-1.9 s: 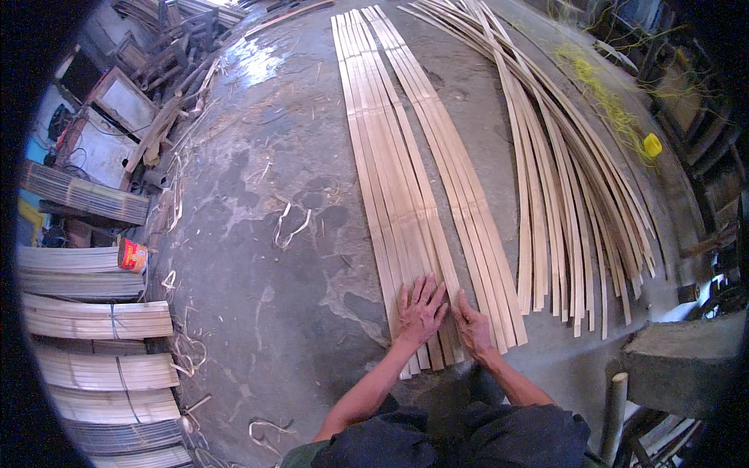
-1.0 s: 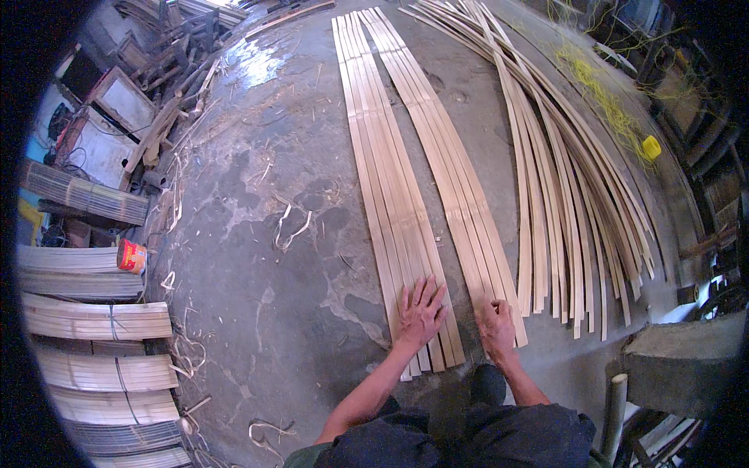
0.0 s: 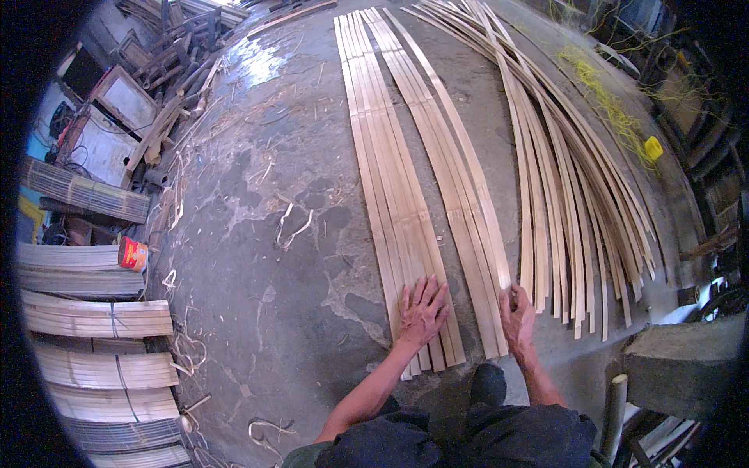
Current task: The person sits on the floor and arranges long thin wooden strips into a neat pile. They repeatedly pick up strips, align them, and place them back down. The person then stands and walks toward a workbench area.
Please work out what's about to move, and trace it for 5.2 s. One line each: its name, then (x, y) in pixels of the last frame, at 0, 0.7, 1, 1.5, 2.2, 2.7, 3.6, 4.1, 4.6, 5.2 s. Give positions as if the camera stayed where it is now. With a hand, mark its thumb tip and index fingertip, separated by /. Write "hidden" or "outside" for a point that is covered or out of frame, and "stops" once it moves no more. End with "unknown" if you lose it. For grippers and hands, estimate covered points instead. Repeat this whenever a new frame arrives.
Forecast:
long thin bamboo strip: (472, 158) (423, 174) (417, 174) (415, 173) (419, 187) (434, 228) hidden hidden hidden hidden
long thin bamboo strip: hidden (464, 180) (464, 180) (464, 180) (464, 180) (464, 180) (485, 239) (483, 193) (489, 174) (496, 167)
long thin bamboo strip: hidden hidden hidden hidden (433, 190) (446, 229) (445, 245) hidden hidden hidden
left hand: (445, 308)/(444, 284) (445, 308)/(442, 283) (443, 310)/(439, 285) (446, 313)/(442, 287) (445, 308)/(438, 283) (445, 305)/(438, 279) (450, 304)/(449, 278) (464, 301)/(456, 273) (485, 291)/(477, 256) (486, 271)/(469, 232)
right hand: (505, 294)/(512, 286) (459, 309)/(468, 291) (451, 321)/(461, 304) (455, 336)/(462, 321) (457, 306)/(463, 288) (455, 305)/(461, 283) (489, 301)/(493, 285) (509, 307)/(513, 294) (514, 307)/(513, 304) (520, 308)/(520, 302)

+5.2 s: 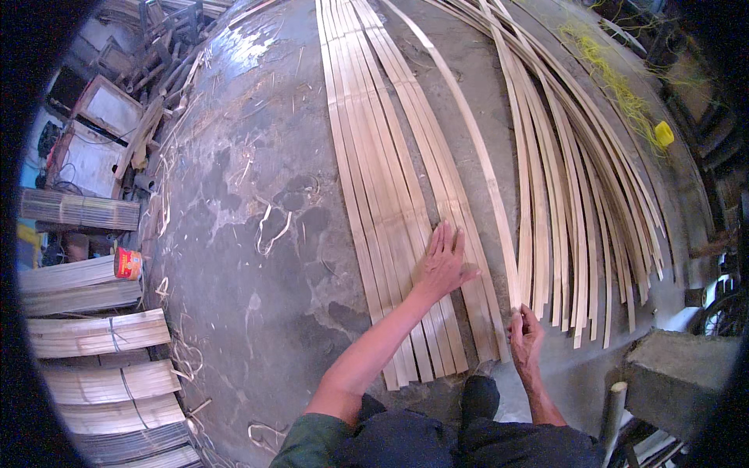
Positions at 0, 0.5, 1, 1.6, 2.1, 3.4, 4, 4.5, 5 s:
long thin bamboo strip: (486, 164) (435, 182) (427, 210) (435, 233) (431, 218) (431, 218) hidden hidden hidden
long thin bamboo strip: hidden (473, 184) (473, 184) (473, 184) (473, 185) (443, 221) (443, 228) (439, 222) (439, 222)
long thin bamboo strip: hidden hidden (475, 233) (475, 233) (475, 233) (475, 233) (475, 233) (467, 211) (453, 235)
left hand: (478, 273)/(459, 230) (451, 265)/(438, 234) (441, 288)/(434, 261) (449, 290)/(447, 263) (450, 289)/(446, 262) (450, 289)/(443, 261) (458, 292)/(458, 265) stops
right hand: (515, 314)/(515, 306) (470, 319)/(480, 299) (456, 323)/(463, 301) (456, 324)/(459, 303) (508, 305)/(516, 286) (469, 315)/(469, 296) (467, 317)/(469, 299) (504, 295)/(508, 285) (473, 316)/(480, 295)

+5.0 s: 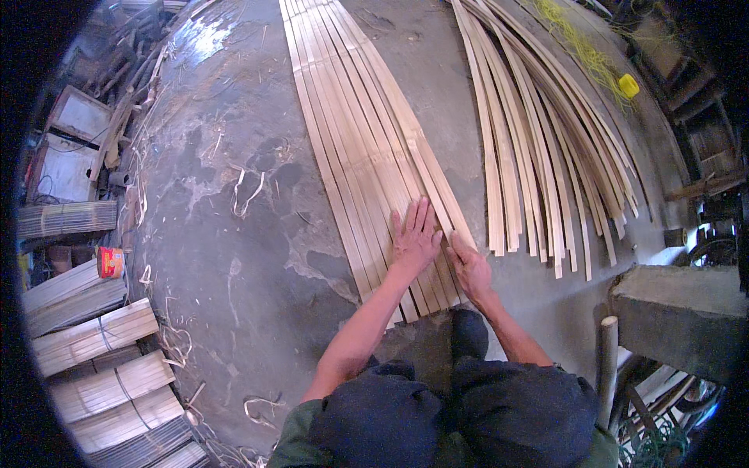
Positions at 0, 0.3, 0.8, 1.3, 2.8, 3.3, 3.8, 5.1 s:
long thin bamboo strip: (418, 158) (420, 159) (419, 161) (420, 149) (420, 149) (420, 149) (420, 149) (412, 143)
long thin bamboo strip: (428, 152) (428, 152) (428, 152) (416, 129) (433, 158) (441, 137) (607, 103) hidden
right hand: (451, 253)/(455, 232) (455, 257)/(456, 236) (462, 258)/(462, 240) (472, 237)/(483, 217) (467, 253)/(473, 235) (463, 257)/(475, 235) (532, 225)/(547, 206) (462, 255)/(464, 245)

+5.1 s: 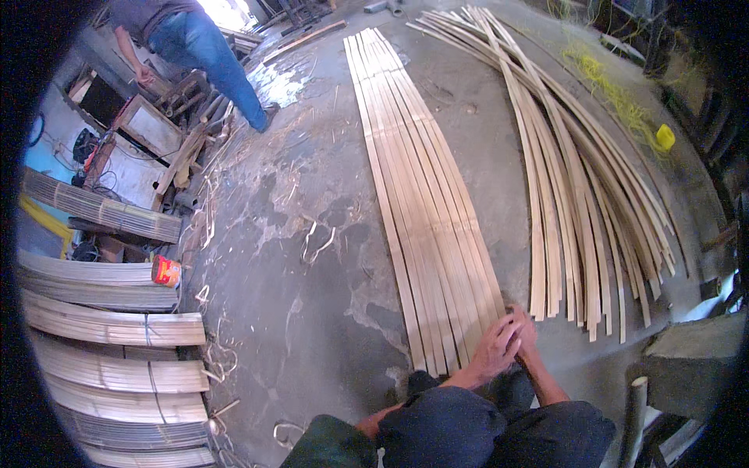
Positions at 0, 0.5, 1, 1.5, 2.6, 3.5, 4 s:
long thin bamboo strip: hidden hidden (469, 182) (469, 182) (457, 160) (543, 162) (532, 163)
long thin bamboo strip: (470, 211) (523, 137) (613, 136) hidden hidden hidden hidden
left hand: (518, 341)/(520, 321) (499, 333)/(500, 317) (476, 363)/(474, 350) (463, 398)/(464, 381) (480, 300)/(479, 275) (476, 302)/(476, 277) (475, 300)/(467, 272)
right hand: (507, 318)/(510, 308) (577, 276)/(574, 284) (646, 218)/(650, 208) (648, 217)/(651, 209) (510, 283)/(508, 284) (547, 259)/(554, 244) (499, 291)/(503, 275)

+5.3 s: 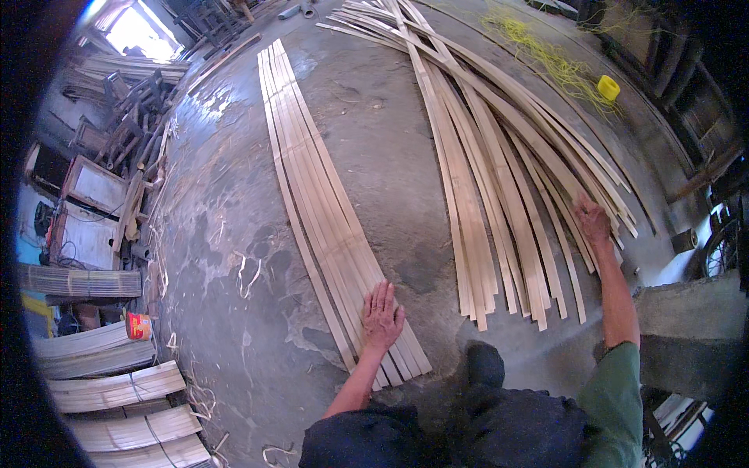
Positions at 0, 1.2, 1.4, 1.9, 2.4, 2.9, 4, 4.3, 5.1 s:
long thin bamboo strip: hidden (328, 198) (328, 198) (328, 198) (328, 198) (400, 205) (545, 85) (540, 90) hidden
long thin bamboo strip: hidden (348, 185) (361, 155) (477, 120) (494, 154) hidden hidden hidden hidden
left hand: (402, 309)/(390, 285) (394, 302)/(378, 281) (392, 305)/(373, 283) (395, 306)/(365, 284) (395, 301)/(370, 281) (419, 297)/(395, 280) (384, 304)/(364, 287) (389, 302)/(368, 284) (379, 300)/(362, 285)
right hand: (571, 206)/(579, 195) (411, 299)/(413, 289) (437, 277)/(439, 272) (510, 239)/(521, 219) (519, 242)/(528, 224) (458, 288)/(459, 286) (614, 151)/(616, 141) (607, 154)/(614, 145) (397, 312)/(402, 307)

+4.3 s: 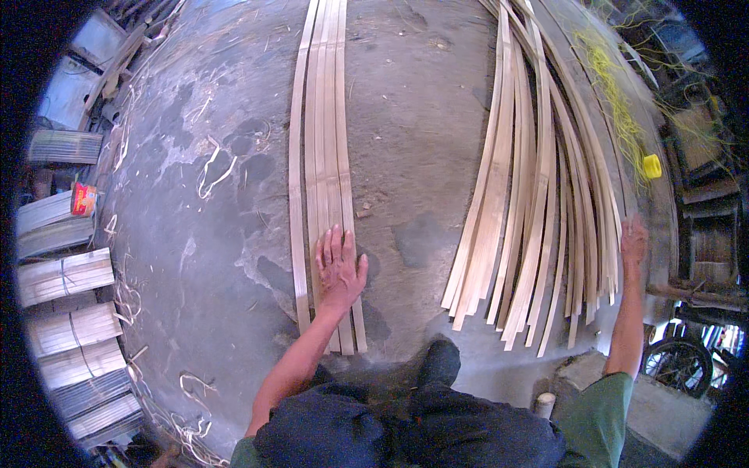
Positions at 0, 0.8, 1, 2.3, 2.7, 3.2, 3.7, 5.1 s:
long thin bamboo strip: (344, 175) (350, 184) (396, 165) (507, 168) (503, 166) (496, 173) (491, 177) hidden
long thin bamboo strip: (332, 175) (332, 175) (332, 175) (332, 175) (332, 175) (332, 175) (332, 175) (393, 165)
left hand: (363, 259)/(347, 232) (356, 255)/(341, 231) (359, 254)/(342, 229) (327, 290)/(314, 270) (322, 295)/(309, 274) (324, 296)/(313, 274) (327, 295)/(314, 275) (315, 289)/(300, 264)
right hand: (623, 220)/(631, 216) (368, 274)/(373, 269) (423, 264)/(417, 270) (486, 251)/(501, 236) (480, 247)/(497, 231) (471, 247)/(485, 232) (348, 291)/(350, 278) (396, 273)/(401, 264)

